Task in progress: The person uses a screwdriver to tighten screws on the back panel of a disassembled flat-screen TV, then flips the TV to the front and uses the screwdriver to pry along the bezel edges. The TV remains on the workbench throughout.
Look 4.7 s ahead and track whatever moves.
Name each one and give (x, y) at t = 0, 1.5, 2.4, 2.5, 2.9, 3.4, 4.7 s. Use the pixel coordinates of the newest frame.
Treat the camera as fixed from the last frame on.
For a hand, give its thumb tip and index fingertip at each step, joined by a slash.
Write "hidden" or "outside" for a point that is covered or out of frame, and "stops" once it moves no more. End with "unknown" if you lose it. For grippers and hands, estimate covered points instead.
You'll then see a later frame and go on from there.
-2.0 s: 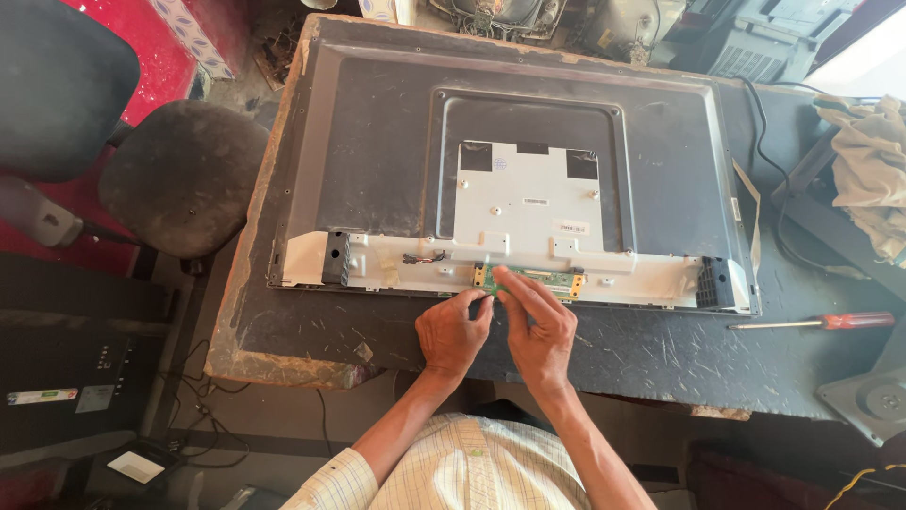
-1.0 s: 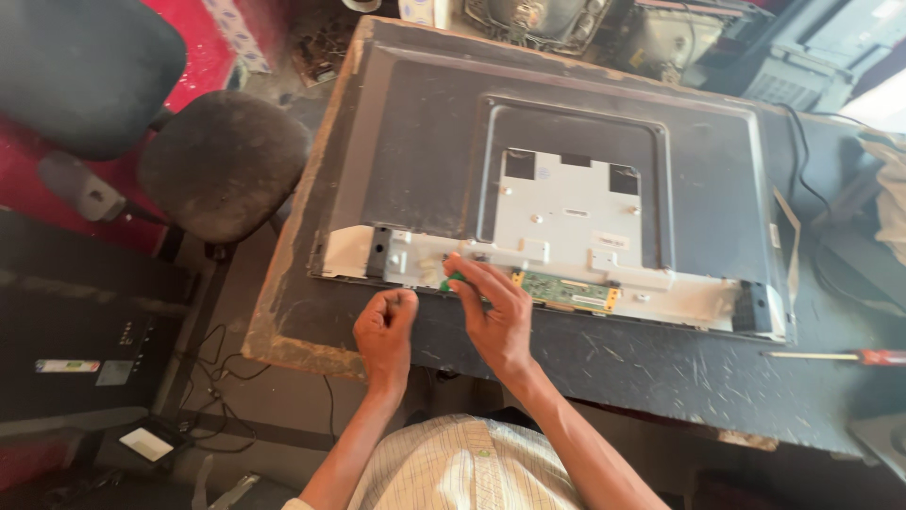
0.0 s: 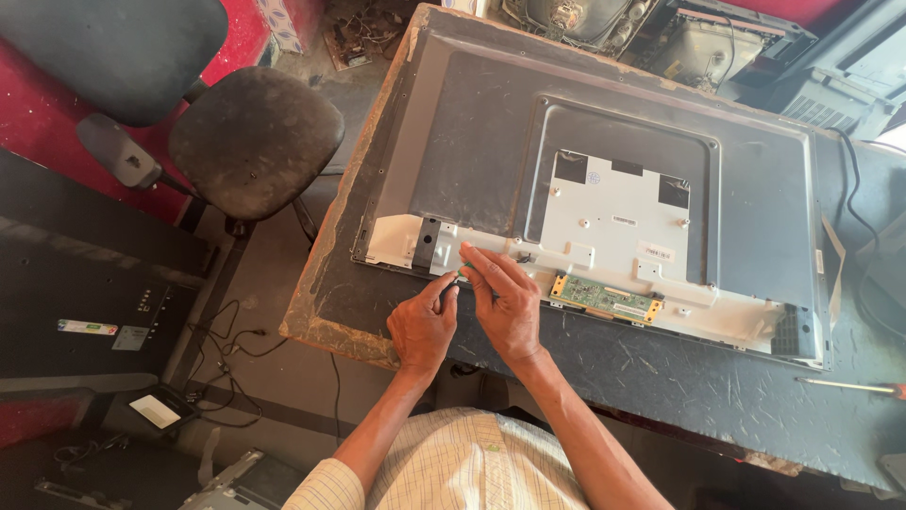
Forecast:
left hand: (457, 289)/(453, 273) (459, 328)/(448, 336) (458, 338)/(450, 350) (457, 341)/(451, 348) (464, 343)/(458, 342) (462, 348)/(459, 347) (460, 351)/(453, 352)
right hand: (467, 269)/(465, 244) (469, 333)/(471, 331) (456, 347)/(446, 323) (456, 350)/(449, 326) (464, 344)/(462, 326) (462, 354)/(460, 335) (458, 358)/(457, 345)

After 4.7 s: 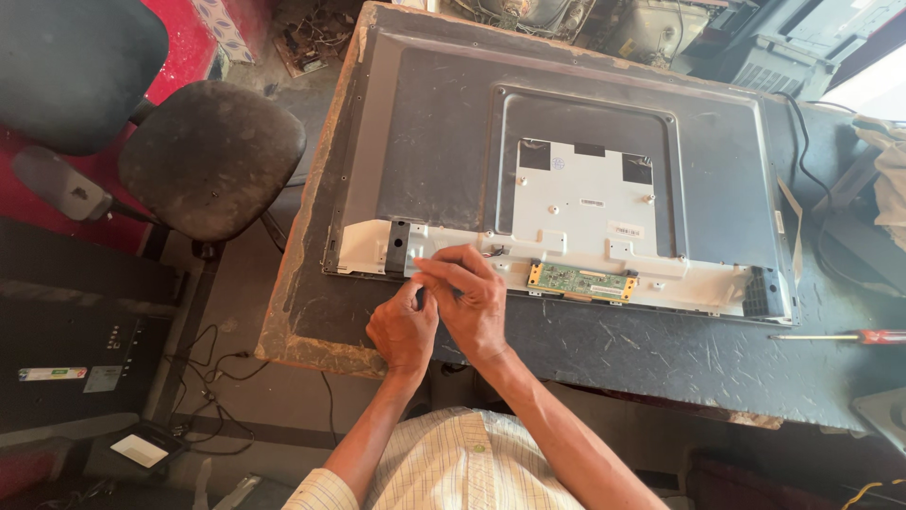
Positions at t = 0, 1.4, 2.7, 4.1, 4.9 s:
small green-handled screwdriver: hidden hidden (851, 343) outside outside
left hand: (431, 287)/(422, 291) (428, 298)/(421, 294) (758, 352)/(752, 342) (897, 278)/(905, 247) (897, 272)/(893, 255)
right hand: (423, 275)/(418, 255) (420, 285)/(416, 265) (866, 336)/(884, 324) outside outside

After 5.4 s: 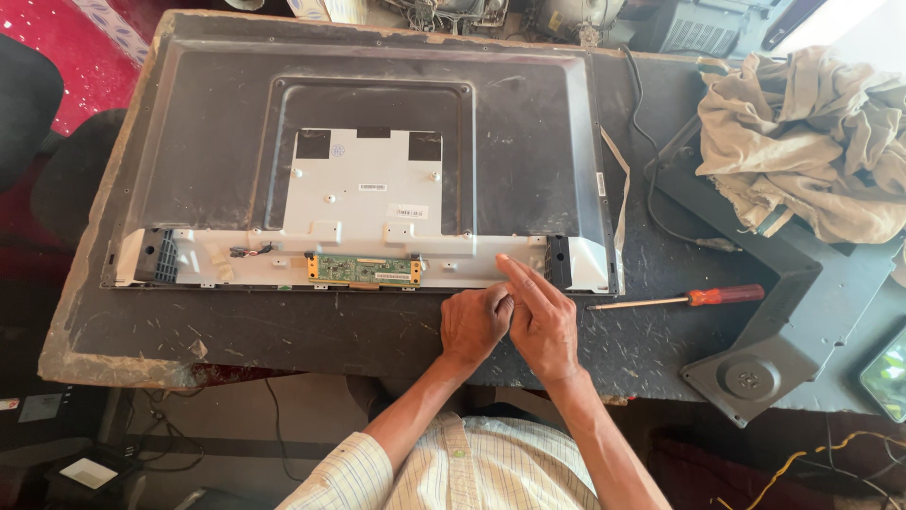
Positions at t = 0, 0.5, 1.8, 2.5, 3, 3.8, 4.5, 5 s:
small green-handled screwdriver: hidden hidden (527, 289) (534, 291) (535, 300) (663, 290) (686, 284) (686, 284)
left hand: (511, 293)/(507, 296) (519, 293)/(517, 292) (527, 300)/(518, 298) (528, 305)/(522, 300) (531, 310)/(524, 307) (543, 313)/(547, 317) (747, 315)/(748, 281) (816, 310)/(799, 261)
right hand: (513, 284)/(503, 257) (518, 283)/(519, 254) (530, 288)/(534, 267) (533, 291)/(539, 269) (541, 297)/(546, 279) (659, 304)/(656, 288) (732, 315)/(706, 288) (792, 329)/(783, 352)

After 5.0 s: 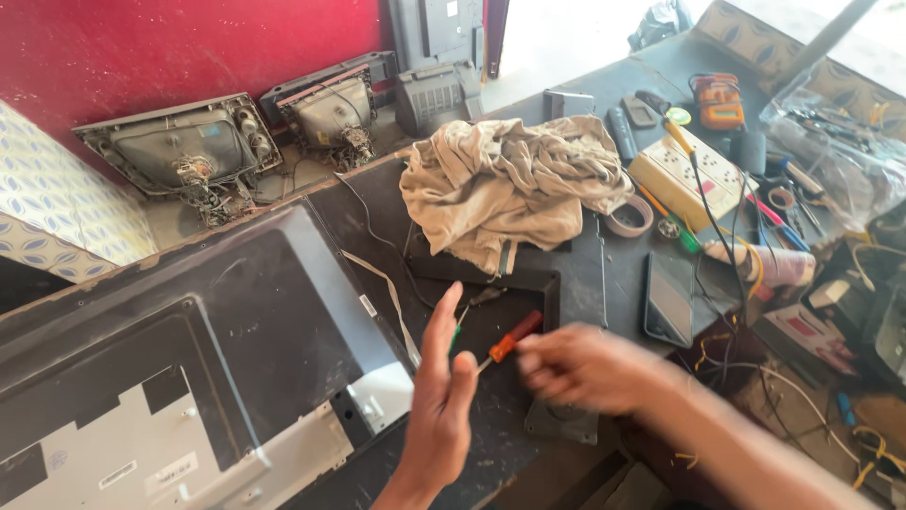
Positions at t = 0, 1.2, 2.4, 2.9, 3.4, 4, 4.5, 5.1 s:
flat-screen TV: (127, 411) (127, 411) (202, 406) (144, 450) outside outside (154, 429) (186, 432)
left hand: (463, 355)/(450, 296) outside outside outside unknown
right hand: (527, 337)/(530, 368) (456, 361)/(452, 339) (405, 322)/(434, 328) (390, 290)/(417, 287) (183, 65)/(266, 110) (222, 136)/(272, 177) (299, 222)/(332, 249) (309, 248)/(341, 256)

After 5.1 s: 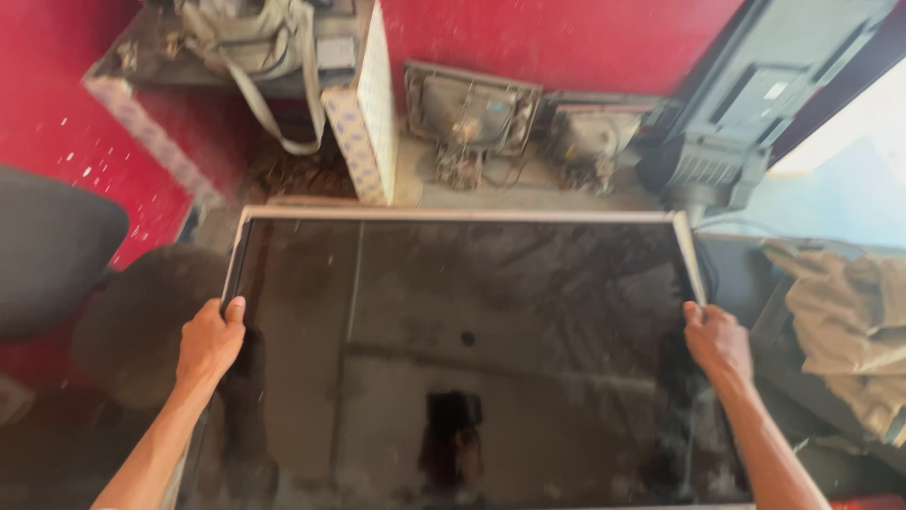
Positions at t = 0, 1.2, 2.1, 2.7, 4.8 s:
flat-screen TV: (464, 366) (458, 368) (480, 378) (477, 369) (433, 361)
left hand: (242, 292)/(229, 310) outside outside outside unknown
right hand: (689, 296)/(698, 313) (524, 508)/(515, 506) outside/(530, 508) (539, 501)/(535, 499) (731, 415)/(742, 414)

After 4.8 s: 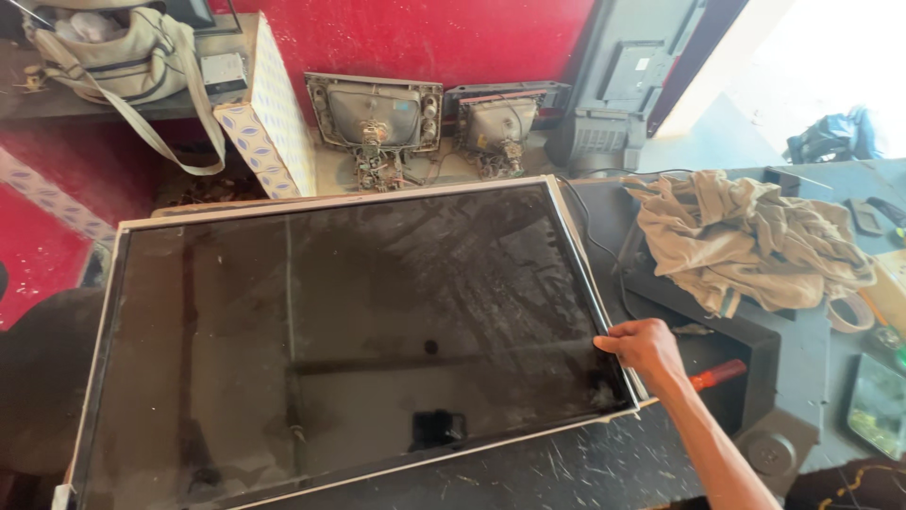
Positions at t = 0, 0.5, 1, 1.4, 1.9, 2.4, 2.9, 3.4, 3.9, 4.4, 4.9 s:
flat-screen TV: (354, 347) (364, 336) (364, 351) (377, 343) (389, 337) (376, 357) (383, 345) (371, 330) (409, 381) (515, 344) (581, 334)
small green-handled screwdriver: (656, 354) (656, 354) (656, 354) (656, 354) (656, 354) (656, 354) (656, 354) (656, 354) (645, 362) (872, 225) (844, 204)
right hand: (598, 341)/(610, 340) (604, 339)/(616, 340) (653, 351)/(651, 326) (758, 179)/(731, 193) (802, 133)/(749, 166) (868, 151)/(799, 176) (888, 139)/(788, 175) (776, 318)/(757, 313) (685, 382)/(667, 359) outside outside

